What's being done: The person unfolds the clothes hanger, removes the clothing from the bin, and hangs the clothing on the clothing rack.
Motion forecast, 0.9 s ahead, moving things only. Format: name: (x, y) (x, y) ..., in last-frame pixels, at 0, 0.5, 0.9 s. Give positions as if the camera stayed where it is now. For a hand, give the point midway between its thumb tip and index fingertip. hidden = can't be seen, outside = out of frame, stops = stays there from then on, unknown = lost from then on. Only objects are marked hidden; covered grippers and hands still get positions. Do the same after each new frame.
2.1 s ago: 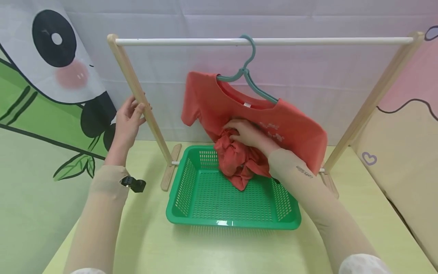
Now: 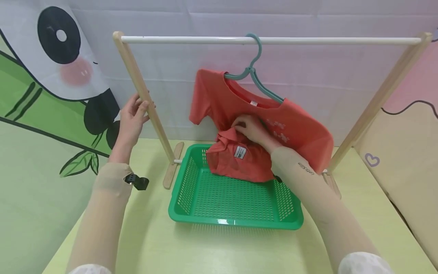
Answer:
right hand: (225, 127) (215, 143) (217, 146)

